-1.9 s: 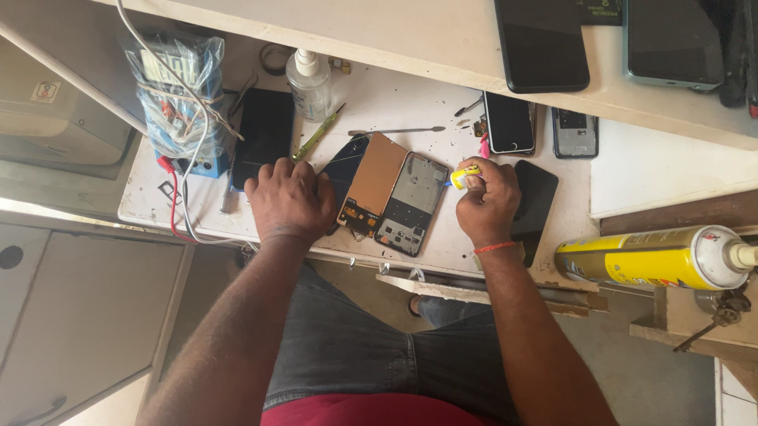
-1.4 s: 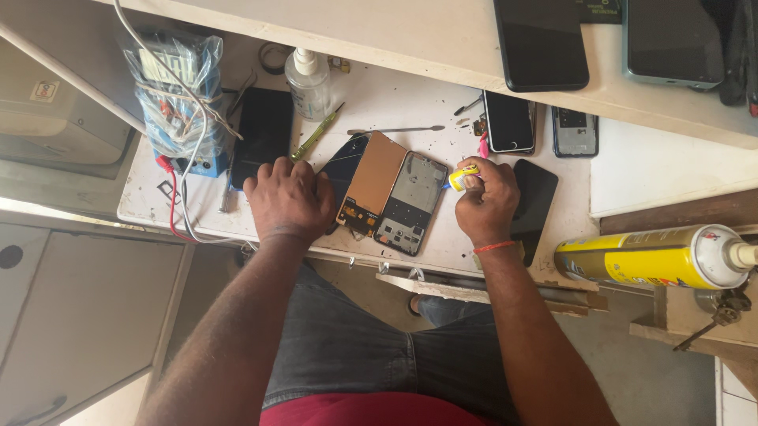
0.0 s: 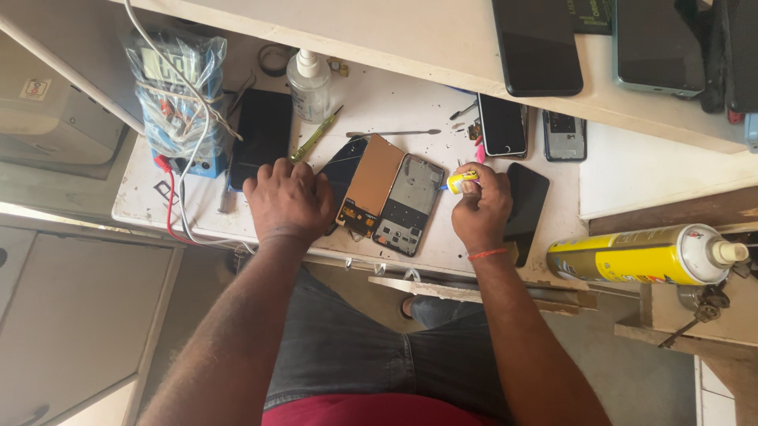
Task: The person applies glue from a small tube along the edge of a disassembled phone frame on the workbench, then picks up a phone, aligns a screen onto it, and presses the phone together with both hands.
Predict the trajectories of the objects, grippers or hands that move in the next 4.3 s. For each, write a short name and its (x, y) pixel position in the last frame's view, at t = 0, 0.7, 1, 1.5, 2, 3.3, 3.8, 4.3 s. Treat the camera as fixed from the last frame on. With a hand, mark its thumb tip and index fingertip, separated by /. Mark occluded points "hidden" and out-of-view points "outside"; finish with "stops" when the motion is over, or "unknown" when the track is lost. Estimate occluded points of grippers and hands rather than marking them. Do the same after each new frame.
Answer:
small yellow glue tube: (461, 180) (458, 183) (456, 183) (454, 185) (452, 188) (447, 192) stops
right hand: (474, 188)/(461, 170) (470, 189)/(458, 175) (469, 190)/(456, 175) (468, 193)/(455, 176) (465, 194)/(453, 178) (459, 194)/(447, 180) stops

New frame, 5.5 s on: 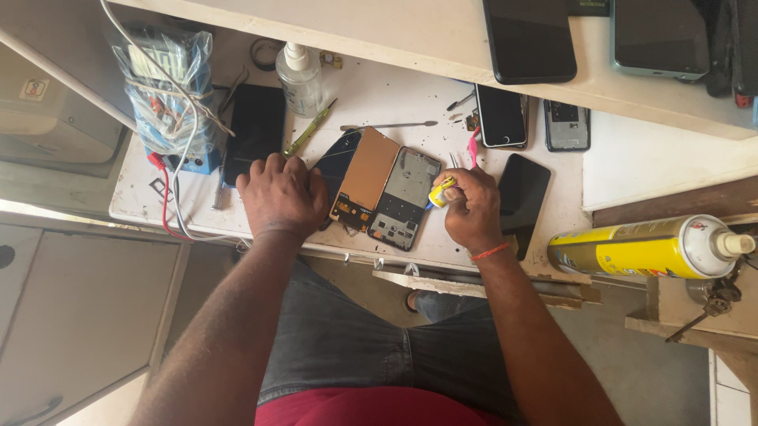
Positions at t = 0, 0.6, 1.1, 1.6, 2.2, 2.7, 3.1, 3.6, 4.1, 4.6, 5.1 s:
small yellow glue tube: (441, 192) (440, 196) (437, 198) (435, 203) (433, 207) (432, 211) (429, 215) (426, 220) (423, 225) (423, 228) (468, 174)
right hand: (453, 189)/(440, 182) (448, 190)/(437, 186) (449, 196)/(436, 189) (446, 198)/(433, 192) (447, 205)/(431, 198) (447, 209)/(429, 204) (443, 211)/(427, 206) (439, 215)/(424, 211) (434, 219)/(421, 215) (432, 220)/(419, 219) (471, 177)/(468, 164)

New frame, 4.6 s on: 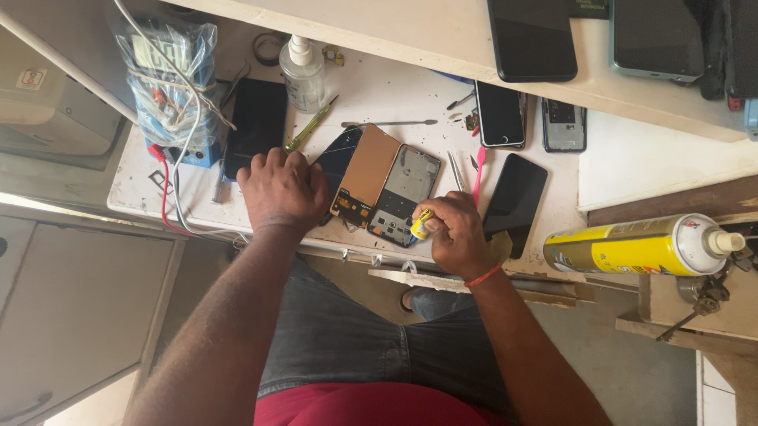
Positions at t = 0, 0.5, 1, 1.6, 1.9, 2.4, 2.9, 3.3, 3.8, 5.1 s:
small yellow glue tube: (420, 225) (466, 173) (434, 144) (428, 145) (430, 144) (435, 147) (437, 147) (440, 147) (437, 145) (483, 238)
left hand: (317, 170)/(301, 177) (317, 170)/(302, 180) (320, 171)/(304, 180) (320, 171)/(304, 180) (320, 171)/(304, 180) (321, 171)/(305, 179) (321, 170)/(305, 178) (321, 171)/(304, 180) (320, 171)/(304, 178) (347, 205)/(331, 179)
right hand: (430, 217)/(417, 216) (468, 175)/(466, 163) (439, 148)/(434, 134) (435, 149)/(431, 132) (436, 150)/(432, 133) (443, 152)/(436, 135) (445, 151)/(439, 136) (447, 152)/(442, 136) (449, 152)/(438, 134) (495, 243)/(484, 219)

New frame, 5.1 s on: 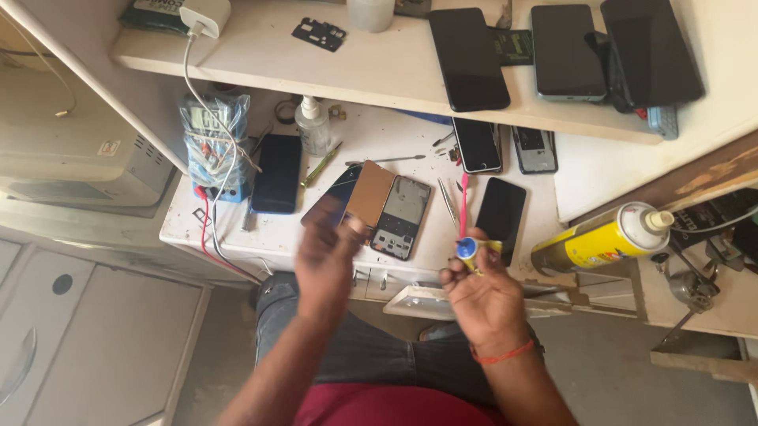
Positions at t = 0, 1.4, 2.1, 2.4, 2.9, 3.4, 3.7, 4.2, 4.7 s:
small yellow glue tube: (476, 250) (503, 276) (503, 279) (502, 278) (500, 279) (501, 279) (503, 281) (474, 275) (454, 270)
small blue glue cap: hidden (443, 281) (441, 282) (442, 282) (442, 283) (442, 283) (440, 283) (443, 282) (427, 276)
left hand: (352, 226)/(339, 207) (442, 293)/(452, 270) (438, 293)/(449, 273) (441, 293)/(451, 273) (439, 293)/(451, 275) (439, 293)/(448, 274) (438, 290)/(445, 275) (439, 284)/(441, 279) (421, 276)/(420, 271)
right hand: (486, 253)/(476, 234) (519, 283)/(499, 251) (519, 283)/(499, 252) (518, 282)/(497, 252) (516, 281)/(496, 253) (514, 282)/(495, 253) (511, 288)/(499, 257) (475, 277)/(469, 258) (452, 270)/(462, 251)

